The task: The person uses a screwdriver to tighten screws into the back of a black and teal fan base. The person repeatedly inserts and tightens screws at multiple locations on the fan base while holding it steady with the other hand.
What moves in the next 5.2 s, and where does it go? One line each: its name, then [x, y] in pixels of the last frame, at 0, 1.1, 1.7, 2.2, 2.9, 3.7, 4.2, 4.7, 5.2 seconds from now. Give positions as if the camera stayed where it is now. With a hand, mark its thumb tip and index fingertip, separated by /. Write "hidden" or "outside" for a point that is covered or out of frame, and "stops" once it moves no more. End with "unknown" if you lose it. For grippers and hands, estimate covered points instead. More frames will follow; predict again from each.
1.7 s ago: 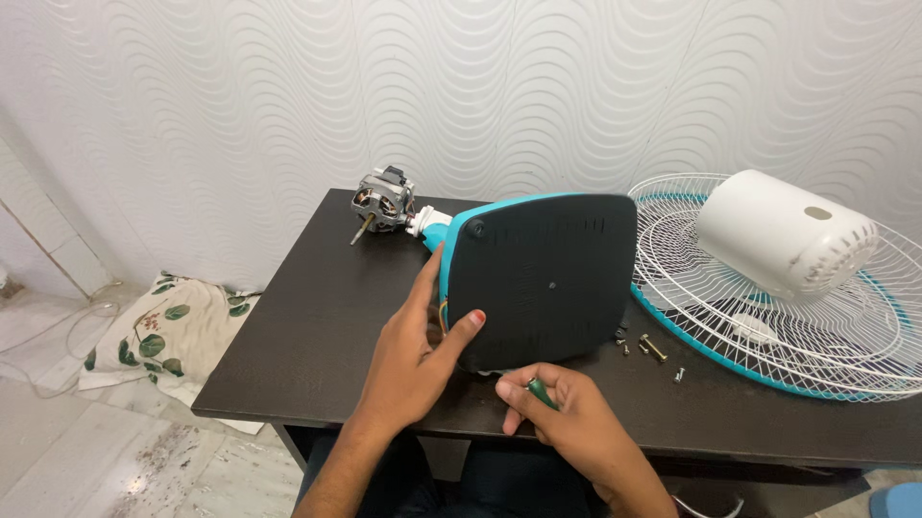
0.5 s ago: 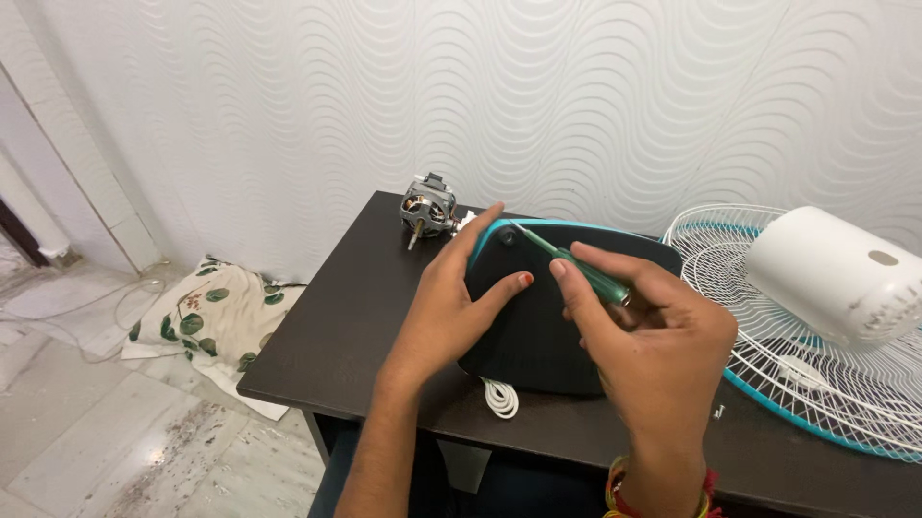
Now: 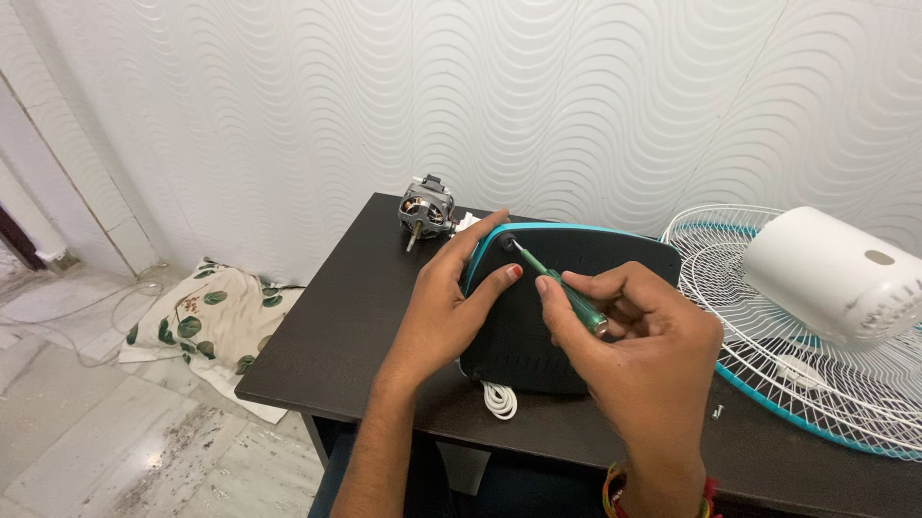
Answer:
green-handled screwdriver: [562, 289] [557, 282] [572, 266] [576, 290] [580, 284] [568, 287] [561, 273] [566, 267] [560, 287]
left hand: [519, 271]/[507, 217] [519, 270]/[514, 221] stops
right hand: [550, 286]/[566, 279] [542, 278]/[556, 266] [594, 295]/[569, 282] [562, 299]/[578, 280] [557, 285]/[570, 260] [548, 287]/[559, 257] [555, 272]/[535, 269] [556, 263]/[608, 242] [563, 296]/[607, 287]

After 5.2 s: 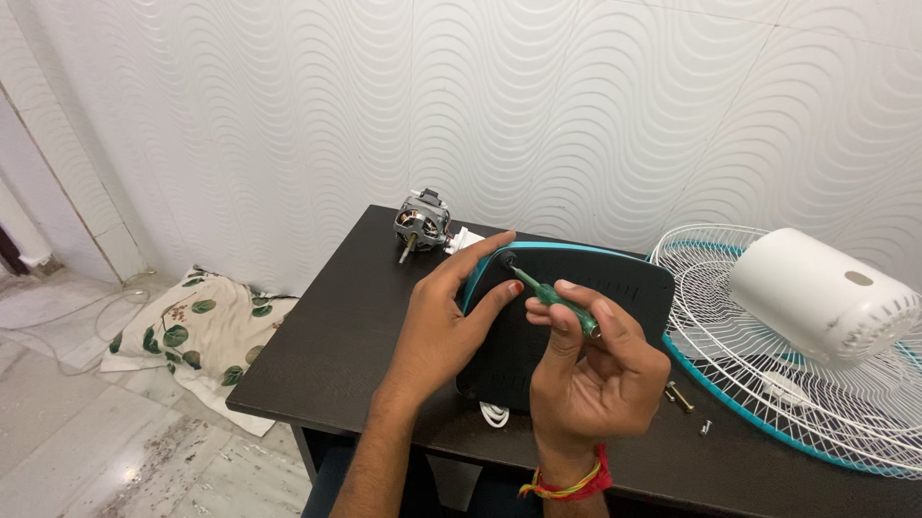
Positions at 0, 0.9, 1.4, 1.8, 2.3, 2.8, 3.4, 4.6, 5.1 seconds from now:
green-handled screwdriver: [555, 301] [556, 302] [558, 295] [551, 296] [482, 305] [566, 294] [567, 293] [566, 293] [558, 301]
right hand: [558, 309]/[600, 302] [564, 305]/[601, 311] [569, 294]/[609, 317] [560, 298]/[589, 301] [478, 315]/[490, 300] [571, 300]/[621, 284] [586, 297]/[624, 283] [582, 298]/[619, 290] [566, 309]/[600, 305]

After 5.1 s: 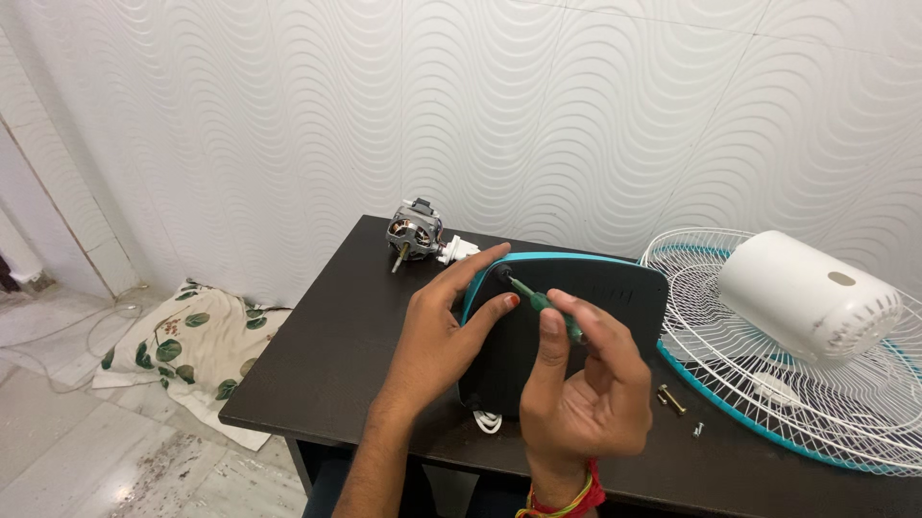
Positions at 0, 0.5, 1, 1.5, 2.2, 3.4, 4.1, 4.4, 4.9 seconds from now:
left hand: [514, 300]/[509, 251] [513, 300]/[510, 250] [512, 299]/[507, 249] [511, 300]/[506, 250] [513, 301]/[502, 248] [525, 301]/[527, 275] [525, 303]/[517, 261] [520, 309]/[480, 225] [523, 310]/[504, 249]
right hand: [554, 314]/[587, 309] [532, 325]/[559, 316] [552, 323]/[573, 299] [539, 316]/[579, 316] [560, 319]/[582, 305] [577, 322]/[618, 307] [575, 317]/[605, 306] [564, 311]/[592, 311] [578, 315]/[592, 301]

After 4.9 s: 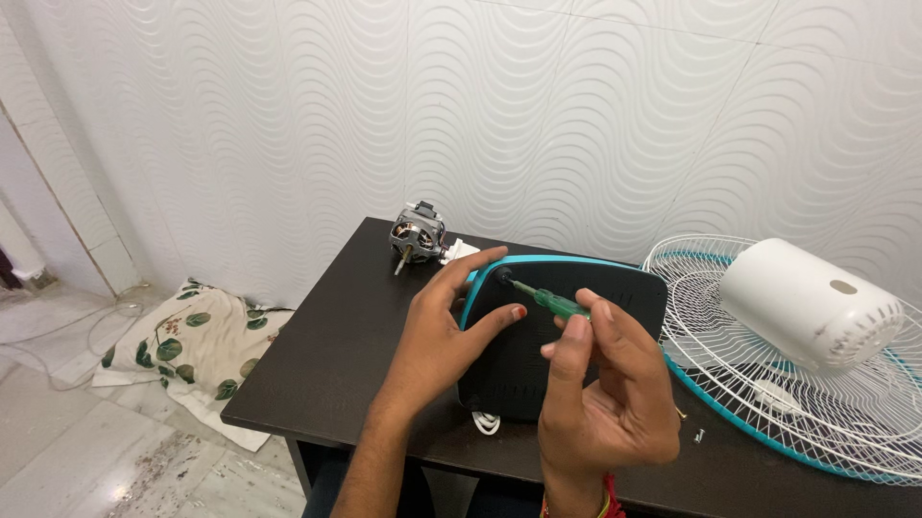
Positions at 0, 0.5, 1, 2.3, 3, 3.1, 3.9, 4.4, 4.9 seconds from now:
left hand: [527, 313]/[508, 252] [524, 313]/[509, 256] [522, 311]/[507, 256] [508, 290]/[508, 255] stops

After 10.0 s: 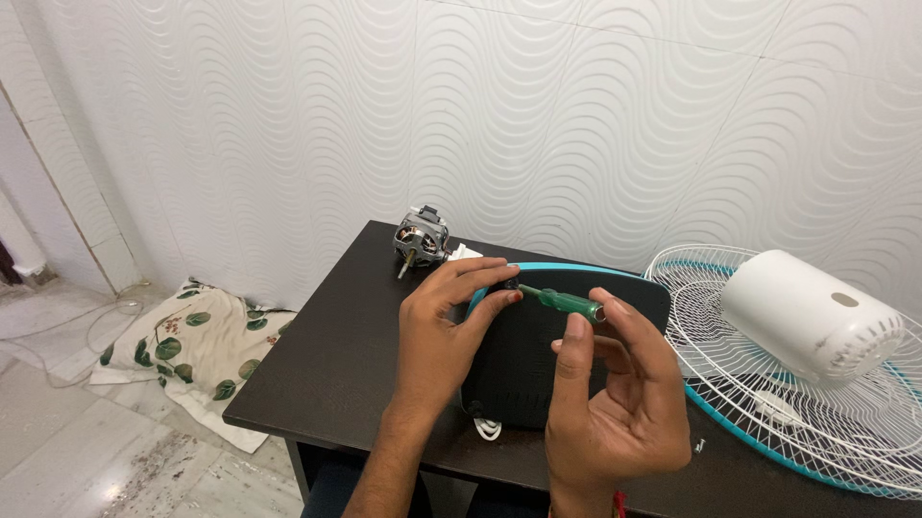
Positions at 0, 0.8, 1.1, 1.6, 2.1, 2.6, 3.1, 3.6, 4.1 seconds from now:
right hand: [581, 320]/[613, 302] [568, 322]/[592, 313] [582, 323]/[605, 307] stops

